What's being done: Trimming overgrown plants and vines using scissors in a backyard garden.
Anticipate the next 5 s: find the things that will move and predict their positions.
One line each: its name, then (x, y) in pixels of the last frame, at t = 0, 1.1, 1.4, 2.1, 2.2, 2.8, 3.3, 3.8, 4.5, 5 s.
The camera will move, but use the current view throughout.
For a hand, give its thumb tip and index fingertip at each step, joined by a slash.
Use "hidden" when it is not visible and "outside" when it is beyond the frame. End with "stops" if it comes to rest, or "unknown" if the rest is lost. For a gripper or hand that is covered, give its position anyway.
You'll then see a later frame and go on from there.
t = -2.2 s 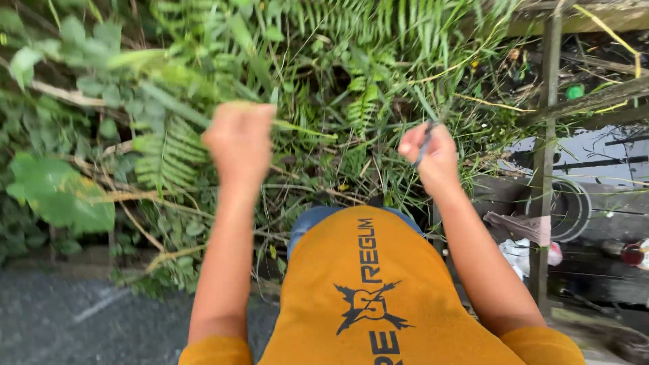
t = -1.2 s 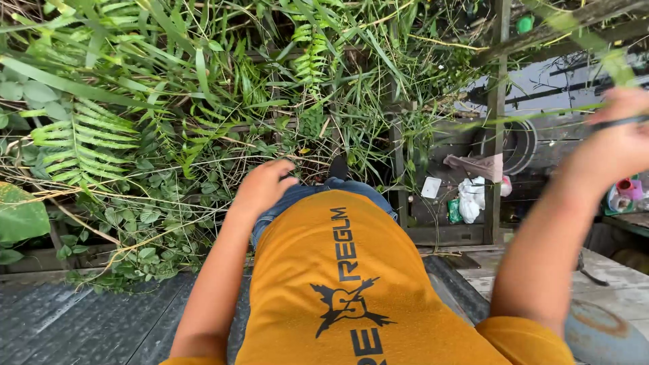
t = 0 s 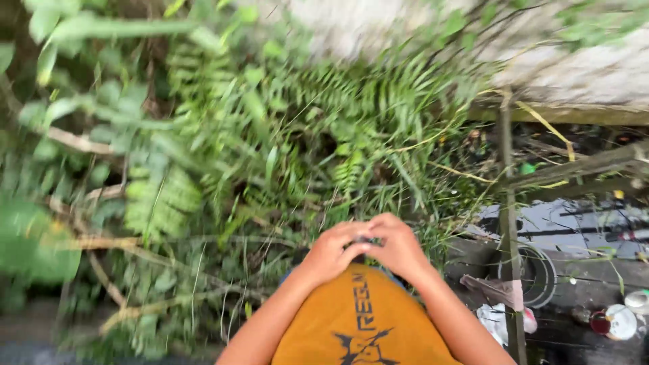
blue-and-grey handled scissors: (365, 240) (348, 205) (340, 214) (355, 233) (358, 233) (366, 235) (383, 228) (422, 260) (427, 187) (439, 131)
tall grass stalk with long blades: hidden (88, 100) (116, 106) (229, 151) (232, 151) (170, 158) hidden hidden hidden hidden
left hand: (370, 246)/(373, 236) (118, 151)/(107, 140) (125, 130)/(113, 118) (225, 154)/(231, 150) (228, 156)/(234, 151) (165, 179)/(160, 168) (287, 190)/(281, 179) (303, 117)/(272, 111) (303, 148)/(314, 147) (385, 216)/(396, 214)
right hand: (359, 249)/(362, 236) (340, 222)/(344, 221) (335, 232)/(338, 231) (347, 247)/(349, 249) (350, 246)/(353, 249) (360, 246)/(364, 248) (376, 243)/(383, 247) (412, 271)/(424, 284) (416, 202)/(416, 212) (431, 148)/(418, 155)

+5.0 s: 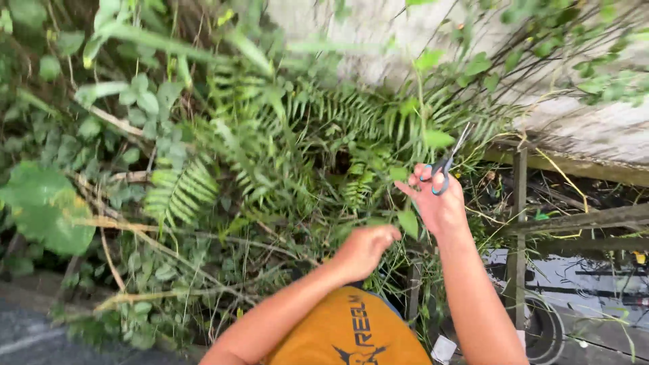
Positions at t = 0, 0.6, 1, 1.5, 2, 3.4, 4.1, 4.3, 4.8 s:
blue-and-grey handled scissors: (448, 160) (498, 262) (411, 257) (439, 172) outside (521, 239) (492, 234) (481, 197) (483, 159)
vine with heart-shaped leaves: (423, 137) (470, 119) (411, 36) outside outside (410, 184) (380, 164) (386, 171) (433, 164)
left hand: (386, 235)/(398, 236) (420, 111)/(419, 81) outside (277, 11)/outside (228, 33)/(230, 7) (365, 214)/(367, 213) (338, 187)/(343, 179) (337, 198)/(345, 191) (324, 208)/(325, 177)
right hand: (438, 175)/(425, 180) (478, 276)/(474, 255) (397, 277)/(399, 267) (429, 177)/(429, 180) outside (503, 237)/(491, 240) (481, 235)/(461, 236) (475, 205)/(451, 204) (481, 176)/(446, 175)

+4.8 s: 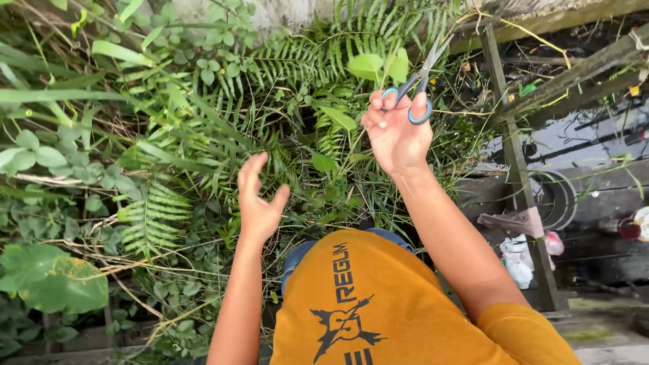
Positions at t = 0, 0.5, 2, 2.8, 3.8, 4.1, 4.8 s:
blue-and-grey handled scissors: (422, 75) (414, 93) (463, 160) (452, 180) (491, 266) (495, 263) (443, 188)
vine with heart-shaped leaves: (373, 101) (353, 99) (166, 106) (256, 140) (302, 126) (302, 117) (278, 107)
left hand: (287, 189)/(274, 157) (333, 154)/(335, 146) (240, 83)/(241, 91) (276, 165)/(263, 151) (307, 132)/(304, 120) (304, 128)/(305, 122) (295, 139)/(294, 129)
right hand: (426, 95)/(390, 107) (408, 129)/(378, 124) (450, 170)/(445, 174) (440, 190)/(440, 194) (476, 264)/(474, 271) (476, 258)/(472, 265) (430, 204)/(426, 212)

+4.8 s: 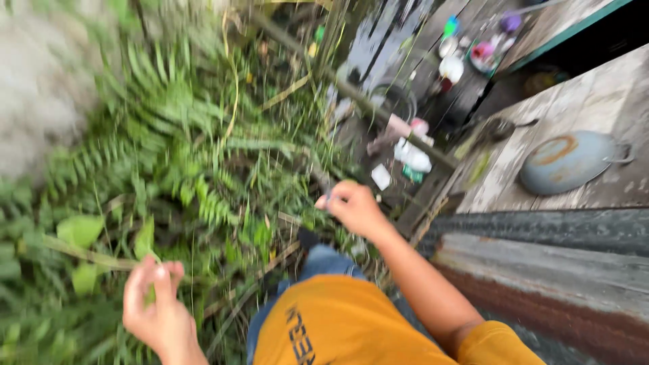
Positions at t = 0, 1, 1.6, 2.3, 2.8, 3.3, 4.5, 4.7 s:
blue-and-grey handled scissors: (323, 182) (240, 201) (180, 221) (206, 230) (198, 206) (196, 207) (206, 246) (204, 246)
vine with heart-shaped leaves: (112, 260) (110, 231) (103, 216) (109, 220) (129, 211) (143, 212) (110, 220) (116, 216)
left hand: (162, 268)/(152, 259) (149, 255)/(126, 250) (145, 253)/(130, 241) (138, 249)/(120, 240) (144, 251)/(135, 236) (146, 253)/(143, 237) (146, 240)/(131, 234) (152, 240)/(136, 233)
right hand: (327, 203)/(330, 211) (249, 232)/(252, 225) (194, 241)/(213, 254) (223, 253)/(246, 247) (203, 225)/(225, 232) (202, 225)/(226, 230) (215, 261)/(243, 261) (211, 259)/(237, 263)

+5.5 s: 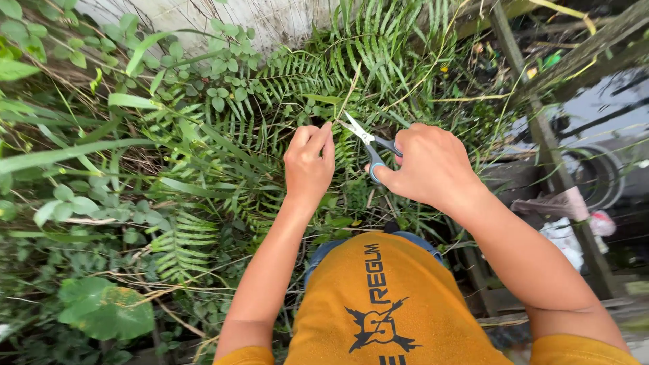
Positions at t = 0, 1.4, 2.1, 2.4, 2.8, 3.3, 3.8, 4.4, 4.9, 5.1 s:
blue-and-grey handled scissors: (368, 140) (409, 108) (366, 112) (356, 111) (389, 119) (386, 147) (345, 149) (345, 153) (363, 134) (337, 156)
dark-stemmed vine with broad leaves: hidden outside (301, 57) (302, 61) (281, 45) (276, 49) (247, 85) (259, 93) (281, 69) (288, 73)
left hand: (326, 134)/(330, 125) outside (276, 15)/(266, 26) (293, 33)/(284, 45) (253, 20)/(242, 24) (223, 22)/(218, 30) (207, 49)/(206, 31) (225, 55)/(224, 41) (245, 62)/(239, 51) (258, 72)/(255, 65)
right hand: (382, 171)/(405, 167) (390, 118)/(394, 120) (359, 144)/(401, 153) (348, 137)/(391, 149) (376, 146)/(394, 158) (381, 172)/(406, 181) (350, 174)/(369, 176) (354, 173)/(368, 181) (352, 160)/(365, 169) (329, 186)/(345, 193)

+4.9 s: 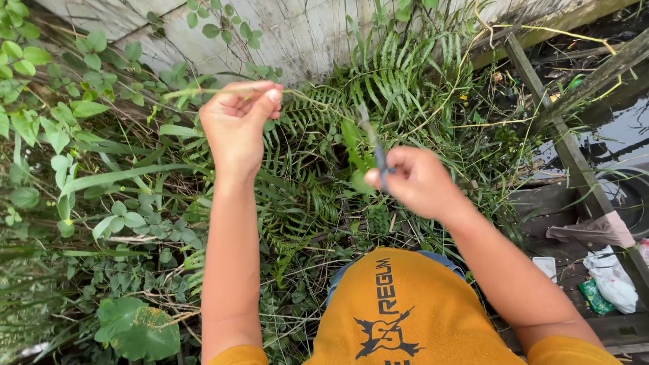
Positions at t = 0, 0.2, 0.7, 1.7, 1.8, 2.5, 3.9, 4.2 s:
blue-and-grey handled scissors: (377, 150) (353, 169) (344, 163) (512, 141) (496, 149) (368, 178) (371, 128) (373, 68)
dark-stemmed vine with broad leaves: (304, 96) (310, 99) (308, 114) hidden hidden (283, 129) (309, 122) (299, 67)
left hand: (275, 91)/(270, 83) (285, 99)/(283, 94) (300, 123)/(294, 122) unknown
right hand: (368, 174)/(380, 183) (346, 196)/(362, 204) (337, 183)/(352, 194) (537, 124)/(508, 135) (494, 132)/(484, 147) (366, 197)/(376, 215) (344, 138)/(365, 120) (330, 87)/(359, 57)

